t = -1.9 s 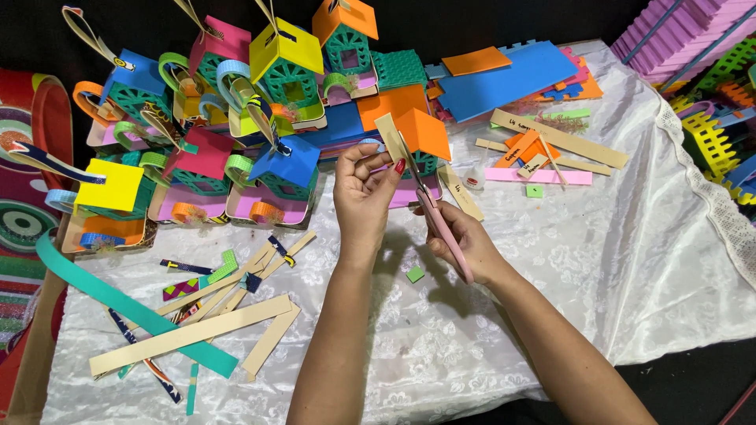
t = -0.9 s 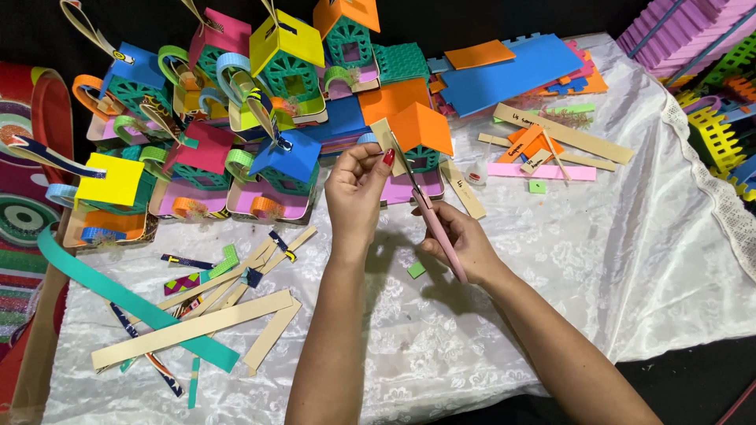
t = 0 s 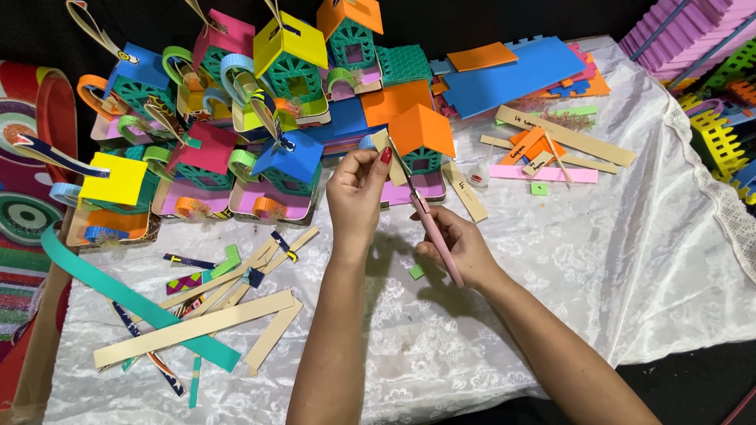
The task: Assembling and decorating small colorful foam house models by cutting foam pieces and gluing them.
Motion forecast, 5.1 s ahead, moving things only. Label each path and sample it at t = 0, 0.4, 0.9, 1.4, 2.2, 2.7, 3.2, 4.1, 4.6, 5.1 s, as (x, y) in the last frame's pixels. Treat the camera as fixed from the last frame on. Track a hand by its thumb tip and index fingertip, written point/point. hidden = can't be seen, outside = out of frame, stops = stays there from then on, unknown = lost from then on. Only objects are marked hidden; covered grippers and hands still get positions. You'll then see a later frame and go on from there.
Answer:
pink-handled scissors: (423, 213) (424, 213) (423, 216) (422, 217) (425, 214) (552, 163) (543, 190) (538, 197) (537, 190) (567, 213)
short plain beige strip: (390, 158) (390, 158) (395, 169) (395, 170) (399, 172) (378, 162) (391, 164) (342, 192) (399, 191) (398, 213)
left hand: (385, 153)/(384, 158) (386, 155)/(385, 161) (380, 153)/(384, 162) (380, 154)/(386, 164) (387, 157)/(390, 166) (372, 167)/(368, 158) (389, 181)/(384, 160) (355, 201)/(329, 190) (398, 207)/(396, 191) (394, 226)/(399, 207)
right hand: (411, 246)/(411, 216) (410, 247)/(413, 216) (410, 249)/(411, 221) (410, 248)/(412, 220) (410, 247)/(414, 221) (516, 183)/(535, 174) (539, 216)/(557, 201) (377, 190)/(377, 184) (512, 197)/(544, 171) (553, 215)/(578, 195)

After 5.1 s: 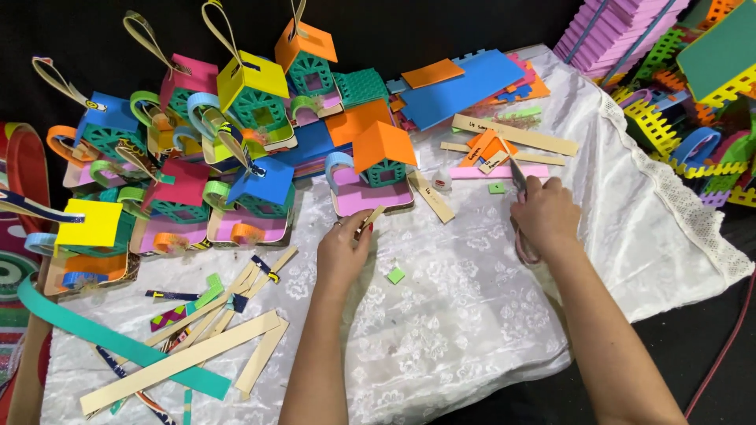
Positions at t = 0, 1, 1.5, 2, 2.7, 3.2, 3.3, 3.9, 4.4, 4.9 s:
short plain beige strip: (371, 218) (374, 228) (373, 230) (393, 237) (415, 256) (418, 257) (417, 258) (415, 254) stops
beige template strip with writing: (431, 197) (447, 217) (495, 149) stops
small green foam square: (396, 275) (396, 275) (396, 275) (431, 250) (421, 264) (422, 265) (422, 266) (416, 260) (412, 257) (411, 263)
left hand: (369, 231)/(371, 213) (366, 242)/(374, 224) (363, 241)/(369, 227) (384, 248)/(392, 235) (410, 268)/(414, 257) (411, 275)/(413, 261) (416, 282)/(414, 262) (411, 272)/(414, 256) (400, 266)/(403, 253) (397, 263)/(403, 254)
right hand: (514, 205)/(533, 185) (467, 231)/(469, 216) (440, 224)/(427, 222) (432, 247)/(427, 251) (430, 255)/(425, 248) (434, 261)/(431, 256) (433, 263)/(432, 258) (426, 260)/(424, 251) (418, 265)/(418, 253) (422, 257)/(425, 250)

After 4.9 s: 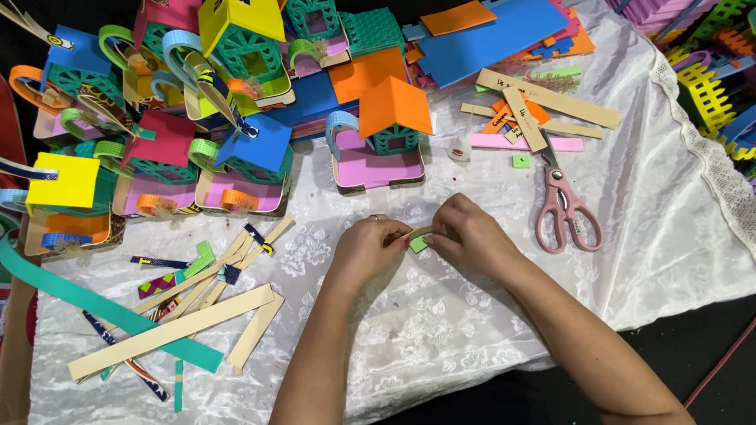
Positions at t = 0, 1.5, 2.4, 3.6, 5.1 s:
short plain beige strip: (418, 233) (411, 242) (410, 248) (411, 248) (418, 247)
left hand: (403, 245)/(410, 235) (396, 257)/(404, 249) (401, 266)/(408, 245) (410, 263)/(416, 242) (409, 260)/(410, 259)
right hand: (431, 240)/(435, 232) (425, 245)/(420, 231) (422, 254)/(417, 248) stops

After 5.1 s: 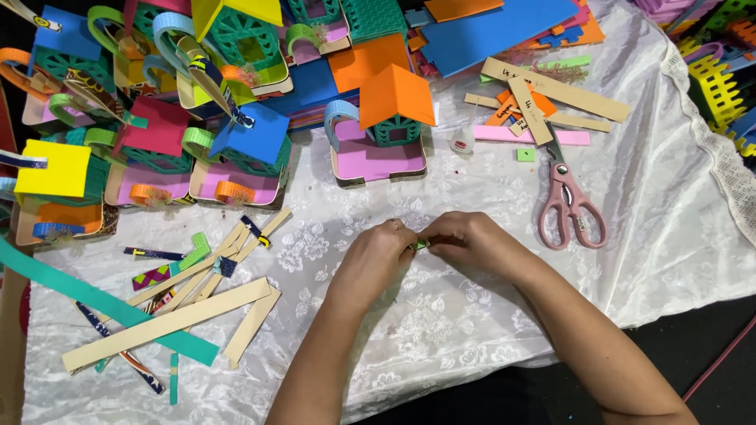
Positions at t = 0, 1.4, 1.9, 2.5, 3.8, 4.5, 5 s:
short plain beige strip: (418, 242) (408, 229) (397, 221) (401, 209) (419, 244) (414, 254) (416, 272)
small green foam square: (421, 246) (441, 252) (427, 257) (418, 244) (422, 260) (432, 246) (424, 234)
small clear glue bottle: (462, 143) (462, 143) (462, 143) (460, 146) (460, 163) (453, 163) (453, 163)
left hand: (409, 254)/(410, 253) (400, 238)/(404, 230) (390, 228)/(394, 221) (392, 229)/(400, 224) (416, 270)/(415, 256) (424, 256)/(422, 243) (281, 244)/(275, 229)
right hand: (428, 249)/(421, 239) (441, 243)/(435, 228) (428, 267)/(421, 252) (461, 155)/(469, 140) (459, 174)/(467, 155) (427, 259)/(426, 240) (421, 241)/(422, 234)

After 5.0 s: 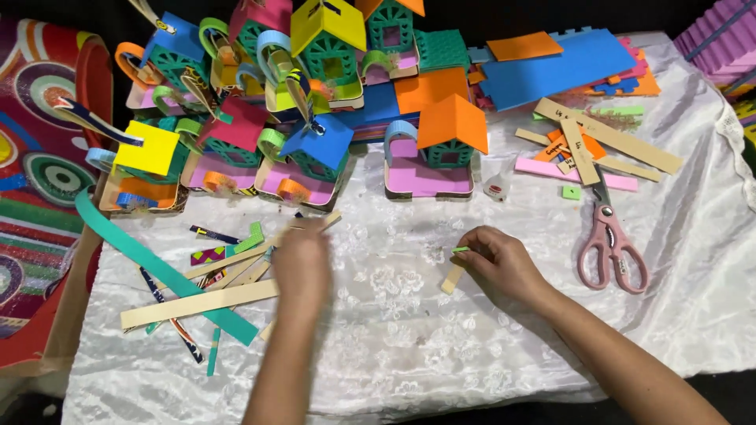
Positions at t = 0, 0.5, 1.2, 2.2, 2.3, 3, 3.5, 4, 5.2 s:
small green foam square: (461, 250) (464, 243) (450, 224) (452, 237) (459, 232) (440, 258) (448, 285) (456, 316) (446, 247)
light green foam scraps: (252, 238) (287, 230) (433, 228) (439, 239) (436, 235) (422, 260) (428, 289) (434, 321) (425, 261)
left hand: (324, 241)/(321, 226) (275, 234)/(281, 212) (429, 241)/(429, 217) (435, 251)/(438, 229) (422, 254)/(427, 235) (416, 270)/(424, 255) (411, 273)/(421, 278) (437, 321)/(447, 318) (424, 261)/(429, 243)
right hand: (457, 256)/(458, 250) (465, 251)/(459, 240) (453, 232)/(454, 218) (454, 241)/(452, 228) (460, 237)/(457, 227) (429, 266)/(430, 261) (430, 278)/(426, 276) (452, 332)/(449, 330) (457, 241)/(442, 242)

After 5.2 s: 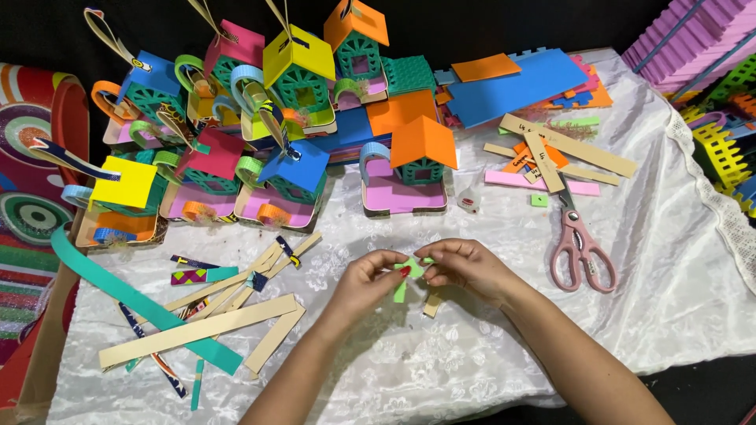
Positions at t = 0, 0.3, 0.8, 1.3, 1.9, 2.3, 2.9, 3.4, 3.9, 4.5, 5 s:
light green foam scraps: (405, 276) (331, 284) (231, 295) stops
large blue foam sheet: (519, 87) (519, 87) (519, 87) (519, 87) (523, 64) (518, 81) (513, 39) outside (524, 66) (505, 63) (504, 67)
small orange foam rectangle: (486, 67) (486, 67) (486, 67) (486, 67) (490, 53) (490, 50) (490, 50) (490, 50) (490, 50) hidden hidden
stack of pink and red foam sheets: (579, 86) (579, 86) (579, 86) (579, 86) (531, 82) (497, 87) stops
left hand: (405, 276)/(408, 258) (262, 288)/(264, 283) (419, 283)/(409, 288) (443, 281)/(436, 286) stops
right hand: (435, 255)/(421, 257) (431, 262)/(417, 245) (544, 171)/(542, 199) (569, 105)/(583, 102) (585, 69)/(603, 70) (509, 121)/(523, 106) (551, 61)/(549, 53) outside (502, 102)/(509, 93) (579, 83)/(576, 72) (556, 86)/(584, 58)

